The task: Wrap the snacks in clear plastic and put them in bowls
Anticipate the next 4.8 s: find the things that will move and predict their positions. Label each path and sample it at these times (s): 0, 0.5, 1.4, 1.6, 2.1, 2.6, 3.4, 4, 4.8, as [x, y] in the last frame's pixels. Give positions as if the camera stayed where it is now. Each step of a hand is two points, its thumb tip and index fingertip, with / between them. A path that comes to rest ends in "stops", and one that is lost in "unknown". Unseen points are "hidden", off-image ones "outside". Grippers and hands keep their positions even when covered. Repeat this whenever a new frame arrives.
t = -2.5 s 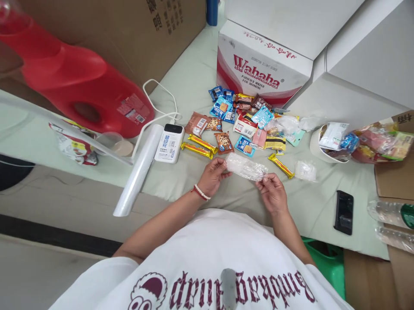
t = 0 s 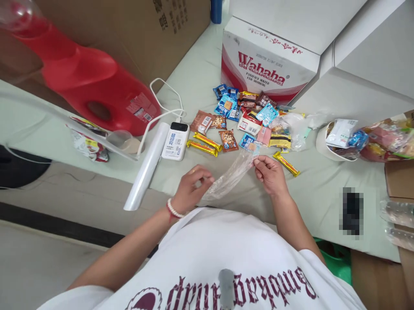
clear plastic wrap sheet: [232, 175] [245, 163] [240, 175] [239, 177] [243, 177] [246, 172] [243, 162] [236, 165] [231, 174]
left hand: [215, 179]/[213, 183] [240, 167]/[241, 170] [245, 156]/[242, 161] [239, 152]/[235, 158] [245, 154]/[239, 159] [232, 147]/[222, 148] [212, 138]/[209, 148] [207, 132]/[203, 141] [225, 173]/[224, 180]
right hand: [253, 161]/[253, 162] [257, 160]/[254, 160] [251, 150]/[256, 157] [256, 149]/[262, 159] [252, 155]/[253, 159] [265, 155]/[268, 157] [291, 143]/[282, 151] [253, 164]/[255, 166] [240, 174]/[243, 176]

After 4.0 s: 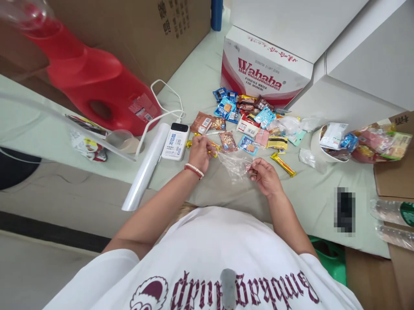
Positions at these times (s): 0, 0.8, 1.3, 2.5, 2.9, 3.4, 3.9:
clear plastic wrap sheet: [235, 164] [231, 173] [241, 178] [242, 180] [244, 187] [238, 192] [238, 190]
brown snack packet with white label: [202, 123] [202, 123] [202, 123] [198, 122] [236, 160] [237, 180] [237, 180]
yellow snack bar: [211, 144] [211, 144] [211, 144] [211, 144] [211, 144] [203, 140] [208, 105]
left hand: [208, 132]/[204, 141] [226, 173]/[224, 180] [218, 175]/[209, 179] [228, 188]/[229, 170] [228, 188]/[227, 167] [215, 186]/[224, 177] [213, 186]/[220, 174]
right hand: [252, 164]/[254, 165] [240, 172]/[243, 175] [269, 176]/[272, 177] [196, 124]/[191, 124] [241, 169]/[232, 146] [214, 142]/[218, 136] [218, 120]/[217, 114]

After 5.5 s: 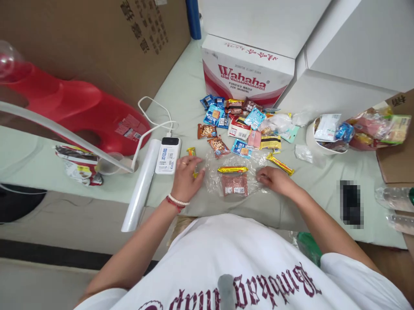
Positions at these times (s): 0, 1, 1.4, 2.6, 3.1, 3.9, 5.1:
clear plastic wrap sheet: [235, 177] [242, 177] [243, 179] [229, 183] [237, 189] [239, 190] [254, 180]
brown snack packet with white label: [234, 185] [235, 188] [236, 186] [233, 190] [229, 191] [230, 192] [252, 185]
yellow snack bar: [233, 170] [232, 175] [235, 175] [235, 178] [232, 179] [231, 181] [256, 180]
left hand: [204, 169]/[205, 163] [227, 182]/[228, 183] [229, 179]/[231, 180] [228, 183]/[232, 183] [214, 181]/[222, 178] [223, 190]/[223, 194] [247, 186]/[243, 184]
right hand: [259, 176]/[257, 176] [241, 175]/[238, 178] [241, 175]/[238, 174] [237, 190]/[227, 182] [239, 195]/[226, 192] [237, 199]/[226, 197] [259, 187]/[262, 171]

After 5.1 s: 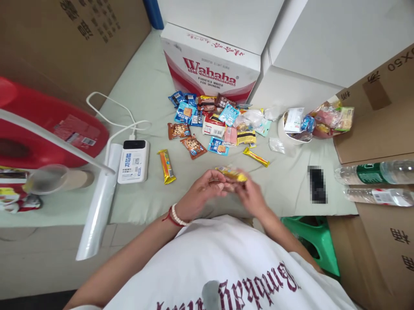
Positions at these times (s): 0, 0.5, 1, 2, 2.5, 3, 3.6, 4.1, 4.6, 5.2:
clear plastic wrap sheet: [232, 177] [308, 115] [305, 114] stops
clear plastic wrap sheet: [278, 145] [278, 145] [278, 145] [231, 174] [223, 173] [211, 177] [206, 171] [204, 167] [209, 175] [214, 173]
brown snack packet with white label: [230, 182] [307, 116] stops
left hand: [223, 184]/[221, 181] [202, 193]/[198, 195] [199, 194]/[196, 196] [212, 176]/[212, 177] [204, 175]/[204, 176] [195, 173]/[191, 178] [186, 172]/[188, 172] [203, 173]/[204, 181] [182, 167]/[182, 177] [191, 170]/[190, 176]
right hand: [237, 183]/[239, 167] [320, 107]/[323, 103] unknown

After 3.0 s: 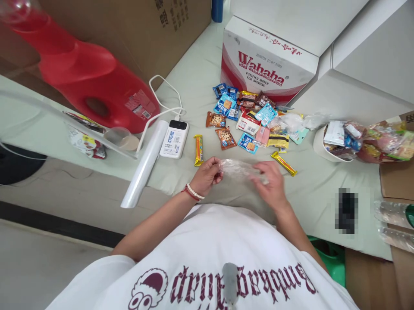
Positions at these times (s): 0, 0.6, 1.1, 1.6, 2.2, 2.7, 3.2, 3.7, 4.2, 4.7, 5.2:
clear plastic wrap sheet: [241, 171] [235, 163] [236, 159] [239, 168] [244, 167] [243, 170] [248, 179] [250, 181] [251, 185] [250, 190] [247, 187]
blue biscuit packet: [248, 144] [248, 144] [248, 144] [248, 144] [248, 144] [248, 144] [248, 144] [248, 144] [248, 144] [252, 160] [250, 158]
pink snack packet: [263, 135] [263, 135] [263, 135] [263, 135] [263, 135] [263, 135] [263, 135] [263, 135] [263, 135] [254, 142] [255, 141]
left hand: [227, 163]/[220, 167] [219, 160]/[218, 160] [236, 165]/[232, 172] [219, 154]/[214, 164] [224, 159]/[219, 165] [220, 172]/[212, 172] [215, 174]/[219, 170] [232, 168]/[234, 160] [224, 177]/[224, 161] [225, 179]/[231, 168] [228, 186]/[228, 163]
right hand: [254, 174]/[254, 168] [244, 162]/[244, 164] [246, 164]/[245, 164] [268, 158]/[269, 164] [266, 171]/[266, 173] [264, 171]/[264, 174] [264, 182]/[265, 185] [269, 189]/[268, 193] [268, 143]/[271, 146] [258, 148]/[261, 143] [248, 143]/[248, 127]

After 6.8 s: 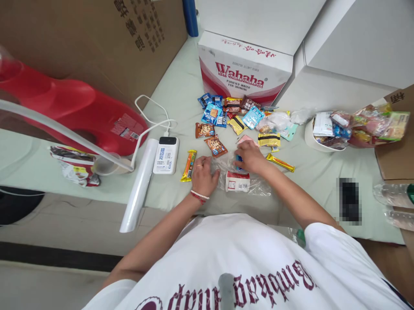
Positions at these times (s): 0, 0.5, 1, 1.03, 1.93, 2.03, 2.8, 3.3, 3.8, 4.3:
clear plastic wrap sheet: [241, 178] [239, 178] [244, 180] [244, 180] [253, 184] [248, 184] [252, 183] [293, 157] [335, 131] [378, 104]
red and white snack packet: [237, 182] [237, 182] [235, 178] [236, 178] [242, 182] [241, 183] [252, 183] [294, 157] [336, 131] [378, 104]
left hand: [217, 169]/[212, 158] [214, 168]/[215, 164] [220, 174]/[220, 177] [222, 175]/[224, 178] [237, 182]/[233, 177] [237, 184]/[234, 180] [258, 191]/[261, 189] [219, 184]/[218, 185] [210, 192]/[211, 192] [208, 192]/[210, 191]
right hand: [235, 162]/[235, 156] [234, 156]/[233, 157] [226, 191]/[221, 186] [226, 192]/[221, 187] [277, 184]/[276, 179] [265, 180]/[265, 176] [255, 192]/[254, 178] unknown

